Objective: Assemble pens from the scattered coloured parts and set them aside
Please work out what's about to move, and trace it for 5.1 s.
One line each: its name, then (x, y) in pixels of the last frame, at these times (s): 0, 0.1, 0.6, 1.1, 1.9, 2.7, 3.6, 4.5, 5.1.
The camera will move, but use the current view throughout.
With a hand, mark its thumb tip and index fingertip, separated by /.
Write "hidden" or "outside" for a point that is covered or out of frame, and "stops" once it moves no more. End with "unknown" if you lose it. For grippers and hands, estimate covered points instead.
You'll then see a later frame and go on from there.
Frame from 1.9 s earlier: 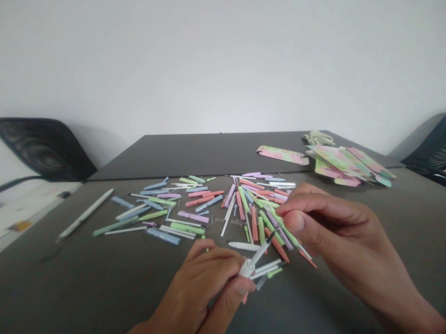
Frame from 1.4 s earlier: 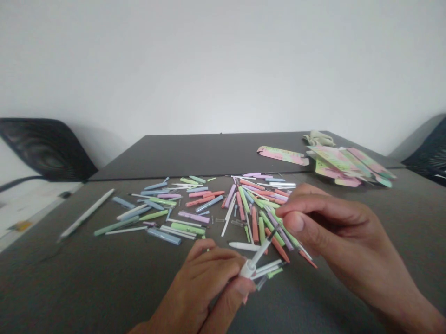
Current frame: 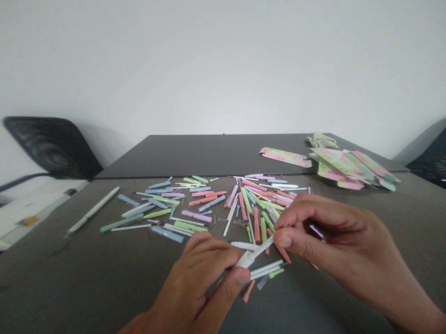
white pen barrel with refill: (245, 260) (245, 260) (247, 261) (218, 224) (209, 212) (248, 266) (249, 270) (247, 266) (242, 260)
small metal spring: (280, 233) (280, 232) (279, 234) (226, 179) (209, 166) (266, 223) (272, 227) hidden hidden
white tapered pen grip: (243, 246) (243, 246) (243, 246) (243, 246) (240, 246) hidden hidden hidden (257, 226)
left hand: (239, 269)/(252, 283) (239, 270)/(254, 282) (243, 270)/(250, 294) (217, 230)/(231, 241) (209, 218)/(223, 226) (242, 275)/(259, 299) (244, 281)/(262, 306) (243, 277)/(258, 305) (239, 270)/(248, 298)
right hand: (266, 237)/(278, 244) (264, 235)/(278, 246) (259, 243)/(267, 243) (270, 221)/(271, 223) (248, 246)/(246, 247) (281, 193)/(275, 215) (294, 190)/(275, 181) (280, 201)/(266, 206) (257, 226)/(250, 229)

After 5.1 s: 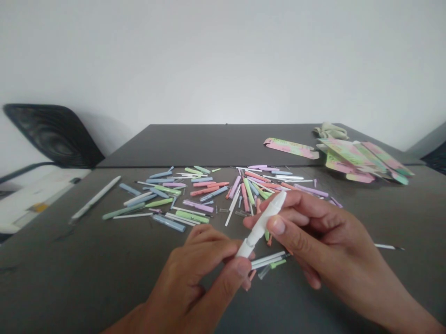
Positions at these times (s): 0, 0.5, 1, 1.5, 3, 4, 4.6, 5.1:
white pen barrel with refill: (245, 251) (243, 253) (246, 256) (250, 260) (249, 265) (249, 260) (246, 264) (246, 266)
left hand: (241, 261)/(250, 288) (242, 261)/(248, 286) (245, 265)/(249, 287) (251, 269)/(256, 290) (251, 267)/(271, 290) (249, 266)/(269, 296) (251, 265)/(263, 300) (256, 265)/(264, 311)
right hand: (262, 217)/(254, 220) (258, 229)/(248, 228) (253, 230)/(264, 243) (238, 237)/(247, 220) (270, 218)/(224, 212) (253, 229)/(218, 231) (243, 242)/(220, 243) (250, 229)/(224, 224)

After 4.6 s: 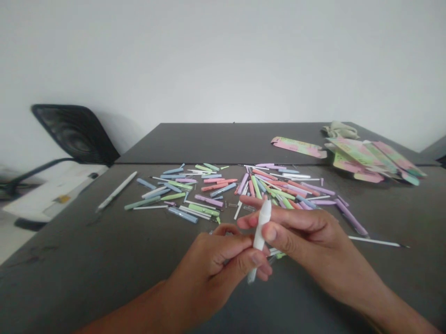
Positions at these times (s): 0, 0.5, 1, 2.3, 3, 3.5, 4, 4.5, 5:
white pen barrel with refill: (256, 250) (256, 252) (232, 232) (242, 240) (212, 199) (155, 171) (128, 171) (95, 182) (102, 189)
white tapered pen grip: (264, 218) (263, 215) (225, 177) (236, 183) (219, 160) (171, 158) (142, 157) (108, 170) (113, 178)
left hand: (260, 251)/(271, 281) (265, 250)/(273, 289) (236, 210)/(250, 229) (243, 218)/(266, 254) (221, 189)/(224, 196) (166, 173)/(163, 170) (134, 169)/(137, 169) (111, 181)/(101, 179) (110, 189)/(101, 185)
right hand: (256, 228)/(236, 228) (262, 216)/(239, 213) (249, 323)/(258, 179) (243, 289)/(240, 223) (247, 308)/(248, 196) (251, 246)/(240, 210) (252, 235)/(239, 217) (252, 236)/(238, 225) (252, 239)/(239, 232)

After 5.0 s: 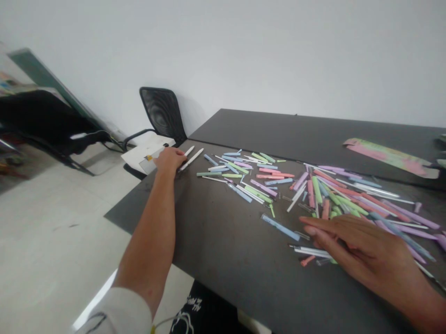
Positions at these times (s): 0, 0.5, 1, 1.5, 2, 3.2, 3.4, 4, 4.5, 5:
blue pen barrel: (279, 182) (279, 182) (279, 182) (279, 182) (279, 182) (279, 182) (278, 182) (287, 191) (288, 205) (275, 201)
left hand: (185, 158)/(180, 154) (185, 155)/(179, 151) (214, 134)/(215, 135) (254, 184)/(258, 182) (260, 184)/(263, 186) (258, 184)/(258, 186) (259, 184)/(258, 186) (286, 180)/(293, 176) (286, 207)/(283, 206) (277, 204)/(276, 202)
right hand: (318, 234)/(304, 223) (318, 232)/(304, 221) (319, 221)/(319, 216) (309, 229)/(305, 224) (312, 223)/(308, 222) (285, 187)/(283, 181) (286, 186)/(284, 180) (299, 197)/(294, 190) (326, 195)/(324, 190) (333, 187)/(328, 188)

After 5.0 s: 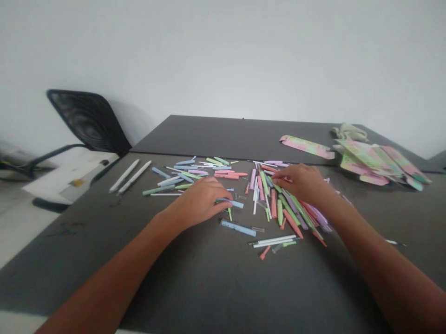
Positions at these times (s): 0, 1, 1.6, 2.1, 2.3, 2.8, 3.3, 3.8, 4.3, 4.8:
left hand: (232, 206)/(232, 203) (235, 202)/(238, 198) (230, 192)/(233, 191) (205, 164)/(206, 161) (186, 153)/(184, 155) (177, 172)/(178, 171) (164, 170)/(168, 169) (160, 171)/(165, 170) (185, 178)/(185, 177) (166, 177)/(169, 177)
right hand: (275, 178)/(273, 179) (310, 182)/(311, 179) (318, 180)/(317, 176) (311, 177)/(310, 169) (313, 178)/(313, 170) (312, 175)/(313, 175) stops

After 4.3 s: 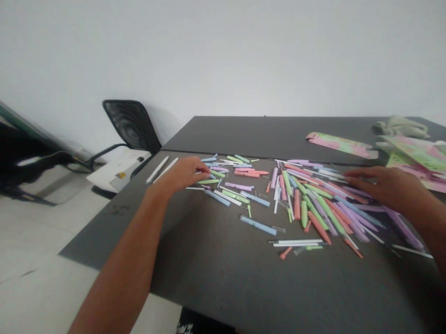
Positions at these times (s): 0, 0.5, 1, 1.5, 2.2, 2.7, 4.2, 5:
white tapered pen grip: hidden hidden hidden hidden (204, 162) (206, 167) (254, 224) (246, 227)
left hand: (208, 174)/(208, 174) (192, 172)/(193, 173) (195, 175)/(194, 176) (197, 176)/(195, 177) (204, 165)/(208, 166) (206, 171)/(207, 169) (252, 233)/(250, 226) (243, 235)/(237, 227)
right hand: (345, 179)/(347, 177) (345, 178)/(347, 177) (347, 174)/(347, 173) (256, 204)/(250, 206) (249, 203)/(247, 202) (248, 204)/(247, 203) (349, 186)/(349, 187) (374, 232)/(369, 231)

